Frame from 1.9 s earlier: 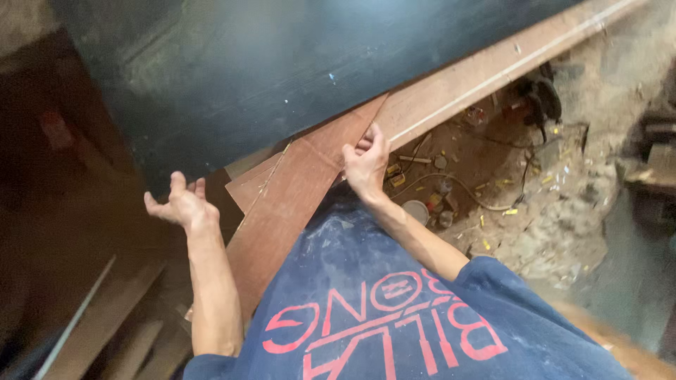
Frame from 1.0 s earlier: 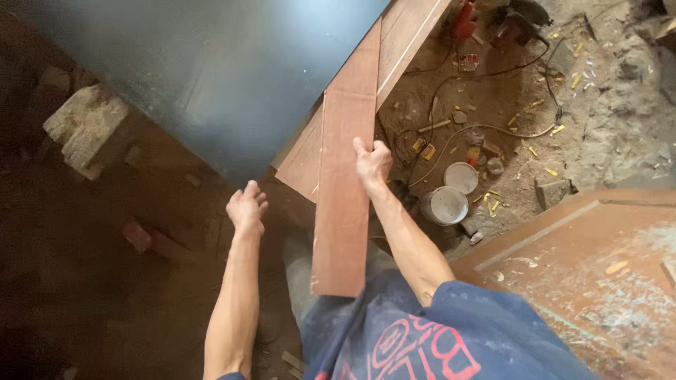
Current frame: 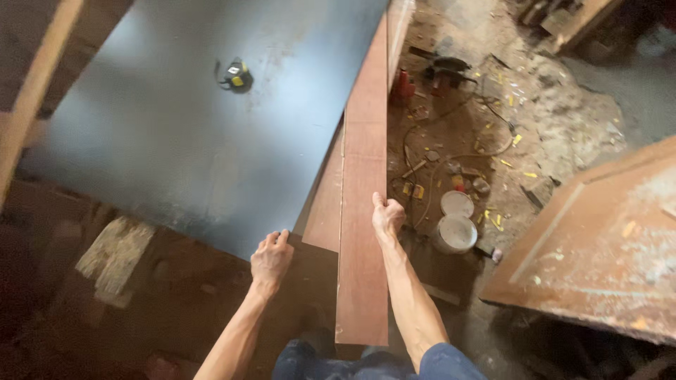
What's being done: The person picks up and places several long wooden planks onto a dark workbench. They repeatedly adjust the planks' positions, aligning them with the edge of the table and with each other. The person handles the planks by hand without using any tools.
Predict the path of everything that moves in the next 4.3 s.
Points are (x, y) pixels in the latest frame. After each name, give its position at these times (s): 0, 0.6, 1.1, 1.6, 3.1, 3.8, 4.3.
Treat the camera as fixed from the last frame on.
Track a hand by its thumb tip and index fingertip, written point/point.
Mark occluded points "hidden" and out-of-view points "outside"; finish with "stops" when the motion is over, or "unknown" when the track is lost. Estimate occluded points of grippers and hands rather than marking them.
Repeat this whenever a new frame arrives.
plain reddish-brown plank: (365, 169) (397, 149) (418, 129) (439, 154) (266, 94) (471, 116) (495, 122)
large dark panel: (211, 90) (224, 66) (193, 69) (201, 148) (166, 120) stops
left hand: (285, 245)/(283, 231) (282, 236)/(279, 222) (270, 242)/(264, 229) (296, 253)/(289, 235) (327, 154)/(253, 127) (367, 210)/(341, 169) (365, 220)/(347, 186)
right hand: (377, 193)/(381, 209) (403, 186)/(403, 198) (417, 175)/(415, 191) (463, 193)/(466, 208) (332, 182)/(347, 163) (438, 139)/(436, 147) (450, 155)/(452, 156)

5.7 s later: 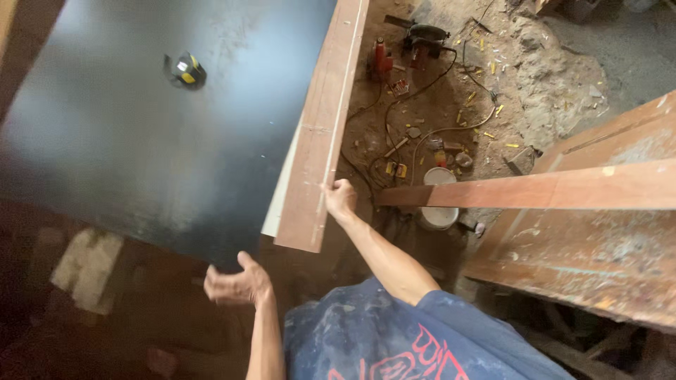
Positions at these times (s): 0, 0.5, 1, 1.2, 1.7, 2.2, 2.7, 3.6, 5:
reddish plank with white stripe: (330, 100) (368, 98) (395, 118) (394, 116) (391, 124) (397, 129) (414, 135) (379, 80) (182, 131)
large dark panel: (169, 95) (203, 86) (198, 88) (191, 86) (197, 116) (193, 98) (192, 74) (130, 33) (130, 33)
left hand: (239, 259)/(209, 271) (263, 242)/(264, 246) (257, 239)/(258, 242) (251, 236)/(251, 240) (252, 229)/(253, 233) (245, 217)/(245, 222) (240, 225)/(241, 229) (389, 135)/(383, 134) (245, 145)/(252, 158)
right hand: (321, 185)/(331, 188) (382, 178)/(385, 179) (420, 204)/(424, 210) (420, 222)/(428, 223) (419, 239)/(438, 248) (415, 179)/(417, 201) (432, 222)/(431, 246) (459, 247)/(459, 267) (282, 136)/(303, 141)

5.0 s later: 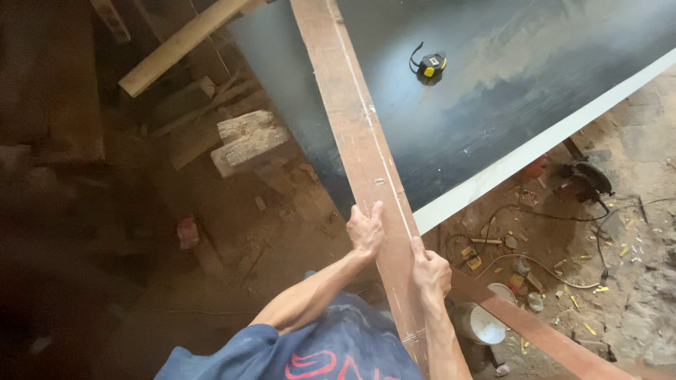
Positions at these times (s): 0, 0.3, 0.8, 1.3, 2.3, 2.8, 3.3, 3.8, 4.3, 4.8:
reddish plank with white stripe: (364, 148) (371, 138) (356, 116) (367, 121) (337, 121) (338, 114) (332, 108) (322, 108) (320, 105) (365, 120)
large dark panel: (444, 69) (444, 69) (444, 69) (444, 69) (444, 69) (441, 125) (491, 108) (497, 95) (498, 83) (521, 227)
white board: (555, 135) (555, 135) (555, 135) (555, 135) (555, 135) (555, 135) (555, 135) (598, 130) (572, 160) (606, 164)
left hand: (380, 202)/(367, 210) (383, 182)/(369, 190) (359, 155)/(346, 162) (356, 160)/(343, 175) (371, 153)/(351, 166) (401, 138)/(366, 119) (395, 119)/(383, 121) (412, 106)/(399, 116) (407, 118)/(397, 123) (450, 113)/(444, 117)
right hand: (415, 238)/(418, 253) (419, 219)/(421, 236) (390, 190)/(393, 209) (395, 199)/(396, 219) (368, 195)/(366, 218) (364, 205)/(361, 225) (365, 213)/(362, 230) (361, 214)/(358, 232) (365, 210)/(365, 228) (400, 215)/(394, 234)

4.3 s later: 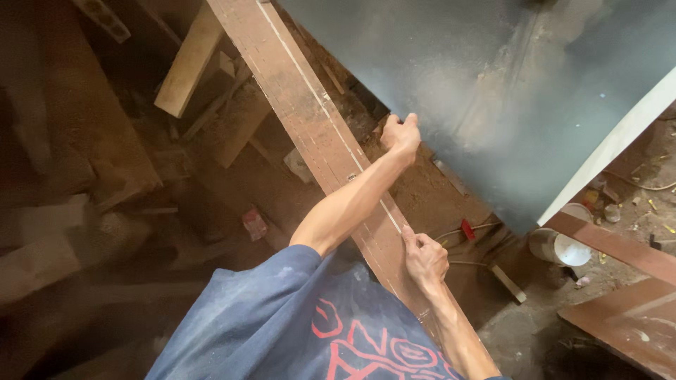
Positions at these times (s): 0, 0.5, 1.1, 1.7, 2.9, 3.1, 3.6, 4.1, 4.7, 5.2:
reddish plank with white stripe: (322, 137) (401, 145) (472, 192) (655, 204) outside outside outside outside (662, 168) (653, 174)
large dark panel: (507, 63) (581, 219) (534, 67) (540, 65) (494, 71) (486, 85) (467, 78) (498, 83) (505, 47) (516, 48)
white board: (623, 135) (670, 133) outside outside stops
left hand: (414, 113)/(405, 119) (460, 98)/(453, 101) (419, 77)/(414, 81) (370, 123)/(371, 124) (348, 142)/(344, 142) (363, 141)/(363, 141) (357, 151)/(356, 153) (363, 162)/(362, 164) (356, 174)/(348, 174) (361, 168)/(352, 169)
right hand: (406, 226)/(411, 238) (441, 216)/(441, 233) (506, 215)/(505, 228) (597, 162)/(602, 186) (613, 137)/(614, 163) (636, 150)/(640, 176) (643, 155)/(653, 183) (644, 154)/(647, 176) (618, 130)/(622, 145) (613, 138)/(619, 162)

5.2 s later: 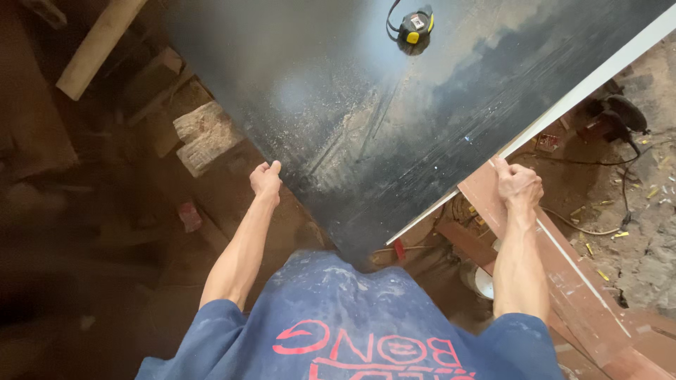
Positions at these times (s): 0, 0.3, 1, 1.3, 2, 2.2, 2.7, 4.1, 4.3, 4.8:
reddish plank with white stripe: (486, 192) (480, 200) (493, 222) (528, 220) stops
large dark panel: (401, 63) (395, 72) (381, 101) (368, 89) (369, 78) (368, 82) (372, 62) (372, 79) (356, 85) (353, 99)
white board: (586, 87) (586, 87) (586, 87) (586, 87) (462, 206) (463, 210) (533, 107) (534, 120) (520, 138) (506, 206)
left hand: (277, 162)/(272, 162) (274, 163)/(271, 165) (281, 154)/(274, 155) (288, 145)/(283, 148) (299, 145)/(291, 153) (301, 146)/(294, 155) (278, 147)/(273, 161) (283, 146)/(278, 161) (281, 146)/(276, 161) (306, 152)/(299, 159)
right hand: (499, 160)/(504, 183) (493, 174)/(497, 197) (507, 197)/(508, 215) (481, 218)/(484, 223) (430, 213)/(438, 216) (436, 215)/(437, 219) (413, 202)/(414, 206) (422, 199)/(422, 201) (418, 205)/(416, 207) (436, 227)/(434, 230)

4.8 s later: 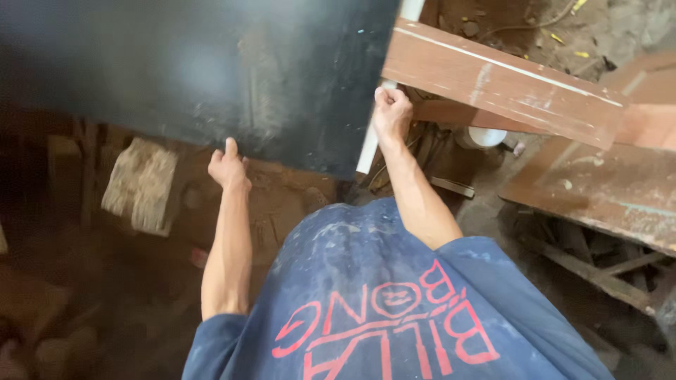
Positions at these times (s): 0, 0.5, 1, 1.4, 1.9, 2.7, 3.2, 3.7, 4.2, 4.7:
reddish plank with white stripe: (438, 63) (417, 56) (381, 56) (398, 56) stops
large dark panel: (211, 53) (188, 37) outside outside stops
white board: (410, 11) outside stops
left hand: (229, 140)/(230, 151) (227, 147)/(224, 157) (225, 162)/(221, 169) (234, 169)/(231, 170) (186, 160)/(195, 167) (184, 240)/(201, 236) (105, 288)/(115, 286) (74, 288)/(26, 303) (78, 284)/(35, 298) (93, 249)/(62, 252)
right hand: (381, 91)/(382, 96) (407, 77)/(400, 83) (375, 69)/(373, 80) (372, 88)/(374, 92) (259, 117)/(258, 113) (215, 208)/(215, 201) (162, 244)/(164, 238) (93, 254)/(98, 244) (101, 247)/(106, 238) (117, 231)/(124, 222)

